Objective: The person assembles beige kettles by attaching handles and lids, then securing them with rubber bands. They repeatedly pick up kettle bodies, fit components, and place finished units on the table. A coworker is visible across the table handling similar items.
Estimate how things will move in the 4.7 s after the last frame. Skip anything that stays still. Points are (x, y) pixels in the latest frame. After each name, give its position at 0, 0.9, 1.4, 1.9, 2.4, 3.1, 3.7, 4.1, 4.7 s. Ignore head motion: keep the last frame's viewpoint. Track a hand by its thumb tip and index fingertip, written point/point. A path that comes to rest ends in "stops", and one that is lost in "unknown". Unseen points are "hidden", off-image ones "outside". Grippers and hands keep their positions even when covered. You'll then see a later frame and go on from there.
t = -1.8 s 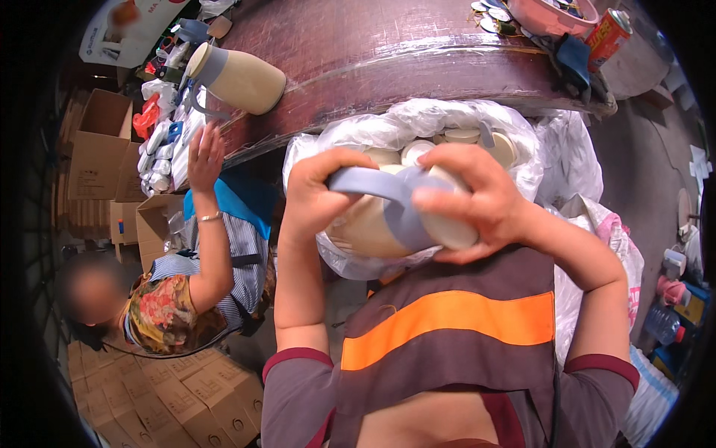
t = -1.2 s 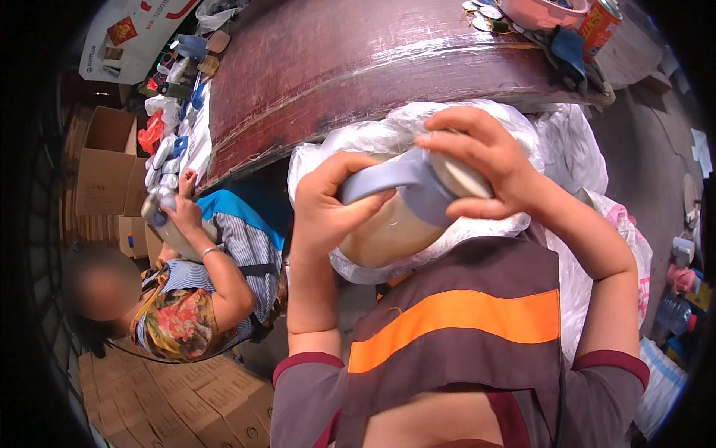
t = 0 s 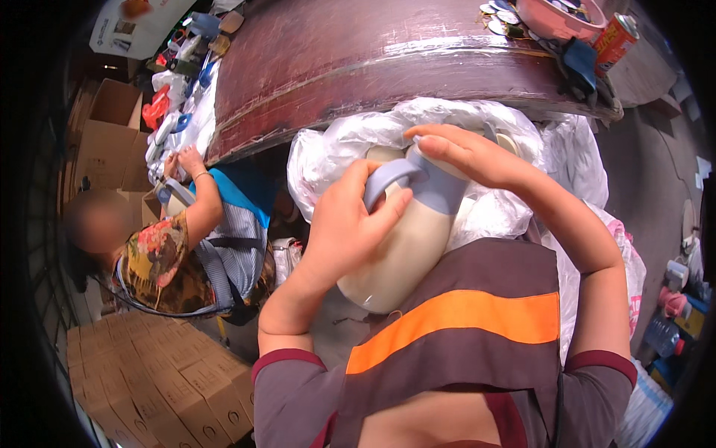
beige kettle with gray handle: (401, 241) (401, 147) (404, 158) (402, 161) (405, 169) (407, 166) (409, 167) (401, 184) (392, 202)
cream kettle lid: (445, 159) (374, 82) (374, 89) (370, 92) (374, 93) (370, 91) (367, 91) (396, 96) (381, 121)
round blue tag with gold string: hidden (477, 44) (480, 78) (462, 97) (397, 135) (343, 113) (385, 91) (432, 150) (413, 192)
left hand: (403, 190)/(383, 175) (375, 114)/(388, 124) (383, 123)/(381, 130) (355, 139)/(372, 141) (377, 141)/(383, 138) (334, 120)/(333, 115) (375, 132)/(378, 123) (376, 161)/(375, 151) (364, 168)/(361, 149)
right hand: (424, 143)/(412, 133) (466, 68)/(481, 45) (482, 105)/(479, 75) (464, 104)/(463, 95) (399, 144)/(403, 135) (397, 93)/(384, 76) (399, 81)/(387, 67) (444, 146)/(433, 138) (417, 206)/(403, 197)

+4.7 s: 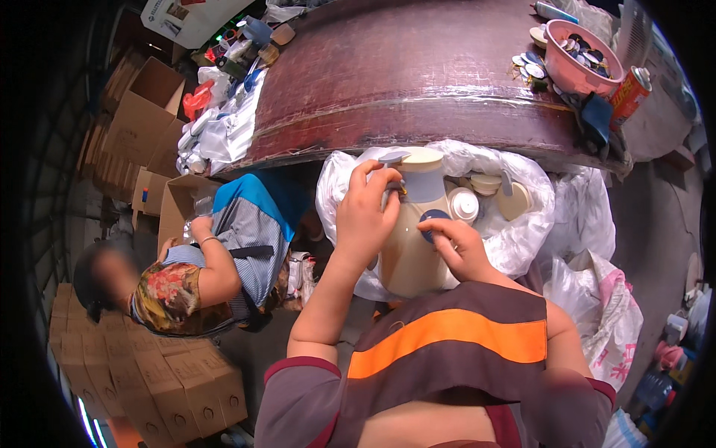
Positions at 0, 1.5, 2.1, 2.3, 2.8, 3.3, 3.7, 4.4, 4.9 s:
cream kettle lid: (416, 157) (424, 164) (413, 164) (402, 165) (415, 171) (412, 169) (418, 173) (417, 170) (410, 166)
round blue tag with gold string: (434, 224) (440, 234) (399, 265) (434, 235) (473, 193) (445, 232) (438, 242) hidden hidden
left hand: (395, 195)/(396, 178) (400, 208)/(400, 199) (389, 199)/(385, 188) (370, 195)/(365, 190) (391, 201)/(380, 189) (387, 205)/(375, 196) (387, 209)/(378, 197) (388, 208)/(379, 194) (374, 241)/(374, 234)
right hand: (436, 237)/(425, 227) (439, 248)/(427, 237) (403, 287)/(389, 278) (438, 259)/(426, 245) (472, 209)/(461, 198) (455, 249)/(439, 242) (447, 261)/(432, 252) (430, 281)/(417, 272) (433, 281)/(421, 275)

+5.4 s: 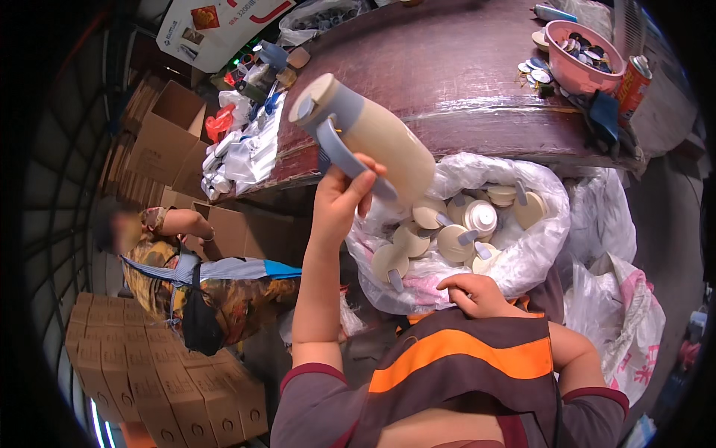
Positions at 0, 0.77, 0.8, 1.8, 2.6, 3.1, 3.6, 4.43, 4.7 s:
beige kettle with gray handle: (375, 143) (290, 99) stops
cream kettle lid: (312, 97) (261, 81) stops
beige kettle with gray handle: hidden (389, 18) (389, 18) (423, 117) (414, 225) (435, 232) (439, 241) (434, 232) (444, 244)
cream kettle lid: (480, 217) (480, 217) (480, 217) (480, 217) (484, 237) (497, 177) (483, 221) (487, 201) (490, 236)
left hand: (369, 173)/(373, 165) (331, 148)/(325, 146) (340, 147)/(334, 145) (369, 141)/(389, 143) (390, 198)/(387, 198) (426, 229)/(423, 219) (431, 242)/(431, 228) (467, 253)/(465, 235) (424, 251)/(430, 233)
right hand: (453, 291)/(441, 287) (458, 281)/(449, 277) (459, 279)/(450, 276) (463, 67)/(461, 65) (478, 242)/(487, 220) (528, 156)/(498, 140) (474, 242)/(467, 183) (462, 215)/(461, 182) (485, 270)/(463, 211)

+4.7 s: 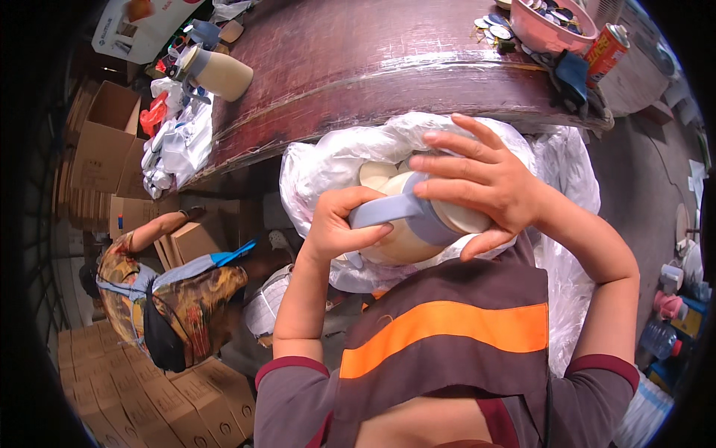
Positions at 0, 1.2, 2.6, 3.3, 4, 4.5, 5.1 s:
beige kettle with gray handle: (408, 224) (404, 274) (396, 142) (402, 161) (401, 164) (397, 167) (394, 170)
cream kettle lid: (461, 208) (473, 276) (382, 87) (387, 96) (385, 92) (380, 96) (379, 97)
bunch of round tags: (493, 28) hidden (494, 35) (508, 74) (514, 78) stops
round blue tag with gold string: hidden hidden hidden (514, 87) (508, 89) (509, 89) (470, 98)
left hand: (384, 228)/(387, 207) (338, 259)/(358, 229) (370, 153)/(370, 148) (382, 152)/(386, 148) (379, 131)/(387, 131) (378, 138)/(377, 140) (359, 144)/(373, 143)
right hand: (459, 248)/(427, 182) (474, 343)/(420, 292) (473, 19)/(499, 19) (513, 81)/(520, 77) (506, 72)/(511, 74) (508, 90)/(515, 83) (492, 103)/(488, 99)

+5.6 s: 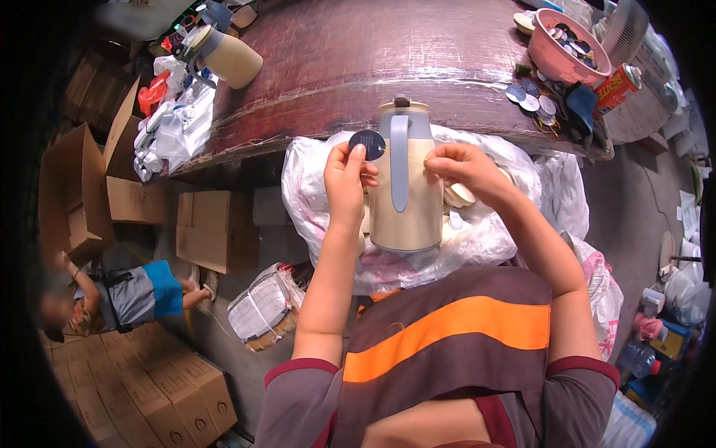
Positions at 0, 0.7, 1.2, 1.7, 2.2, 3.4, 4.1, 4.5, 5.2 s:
beige kettle with gray handle: (406, 181) (406, 181) (420, 197) (414, 193) (297, 99) (209, 99) stops
cream kettle lid: (404, 108) (404, 108) (431, 124) (428, 116) (244, 55) (178, 77) stops
round blue tag with gold string: (367, 146) (408, 139) (467, 137) (471, 156) (287, 94) (202, 81) stops
cream kettle lid: hidden (340, 245) (340, 245) (340, 245) (340, 245) (340, 245) (340, 245) (363, 236) (394, 218)
left hand: (360, 146)/(362, 145) (392, 160)/(384, 138) (408, 174)/(405, 162) (395, 183)/(393, 188) (295, 109)/(301, 116) (413, 208)/(407, 187) (435, 224)/(436, 218) (359, 234)/(348, 228) (419, 229)/(406, 209)
right hand: (431, 165)/(425, 167) (409, 159)/(401, 117) (473, 131)/(469, 121) (472, 169)/(466, 157) (475, 204)/(470, 193) (453, 229)/(449, 225) (460, 222)/(453, 218) (458, 218)/(455, 213) (447, 224)/(446, 221)

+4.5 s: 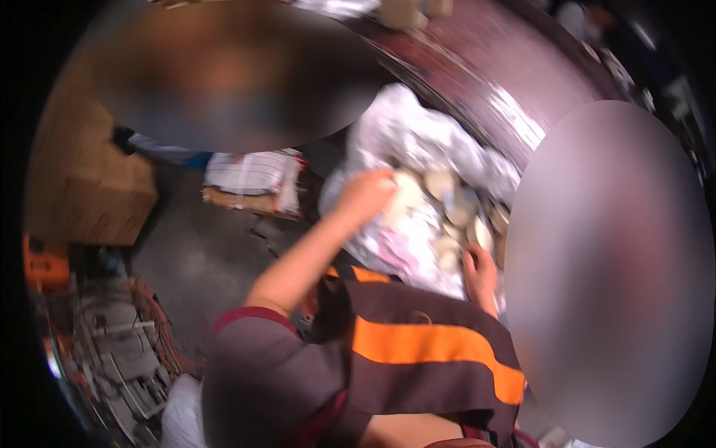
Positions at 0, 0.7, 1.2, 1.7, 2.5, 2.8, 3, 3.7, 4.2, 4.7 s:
cream kettle lid: (401, 194) (435, 205) (448, 205) (454, 214) (458, 217) (458, 219) (458, 221) (465, 225) stops
left hand: (397, 190)/(392, 178) (441, 232)/(445, 210) (446, 221)/(442, 189) (453, 230)/(449, 198) (457, 232)/(451, 201) (458, 231)/(451, 203) (457, 231)/(451, 206) (452, 217)/(449, 219) (450, 211)/(450, 216) (448, 206)/(450, 219)
right hand: (468, 255)/(469, 249) (458, 251)/(459, 248) (460, 251)/(461, 245) (461, 251)/(463, 243) (464, 250)/(464, 244) (464, 251)/(465, 246) (463, 252)/(465, 246) (470, 250)/(480, 238) (547, 231)/(545, 219) (591, 159)/(603, 138)

